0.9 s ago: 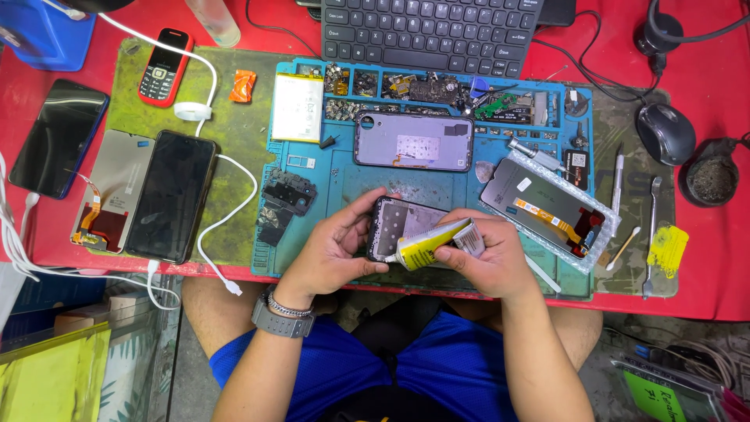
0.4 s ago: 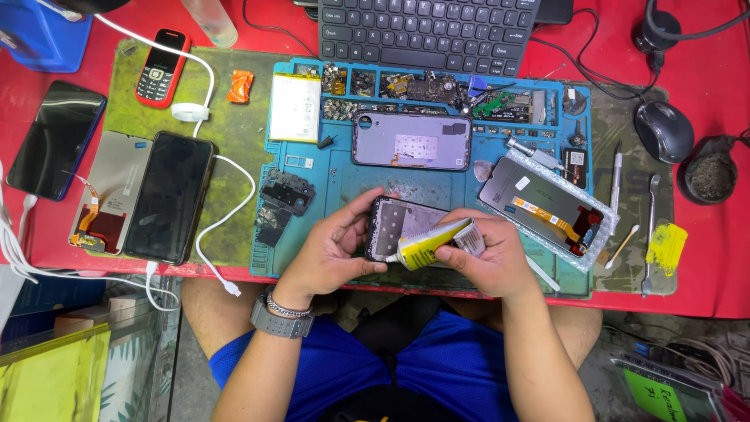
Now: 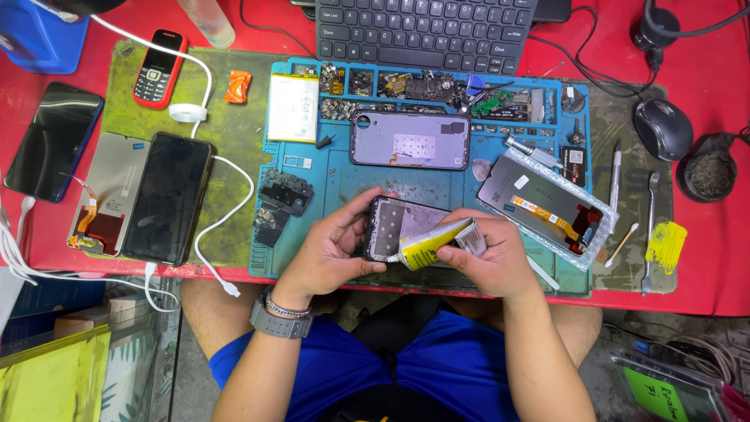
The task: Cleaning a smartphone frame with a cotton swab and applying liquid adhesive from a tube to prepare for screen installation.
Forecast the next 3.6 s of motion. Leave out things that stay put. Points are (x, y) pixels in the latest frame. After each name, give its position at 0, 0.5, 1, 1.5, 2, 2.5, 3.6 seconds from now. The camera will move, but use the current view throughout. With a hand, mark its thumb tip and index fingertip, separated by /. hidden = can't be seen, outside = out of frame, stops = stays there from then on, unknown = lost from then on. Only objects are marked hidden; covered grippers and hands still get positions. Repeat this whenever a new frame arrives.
yellow adhesive tube: (437, 243) (438, 243) (442, 244) (446, 245) (448, 246) (452, 246) (458, 248)
right hand: (438, 249)/(436, 244) (439, 249)/(439, 246) (444, 250)/(443, 247) (448, 251)/(447, 248) (451, 252)/(450, 248) (453, 252)/(452, 249) (460, 254)/(460, 251)

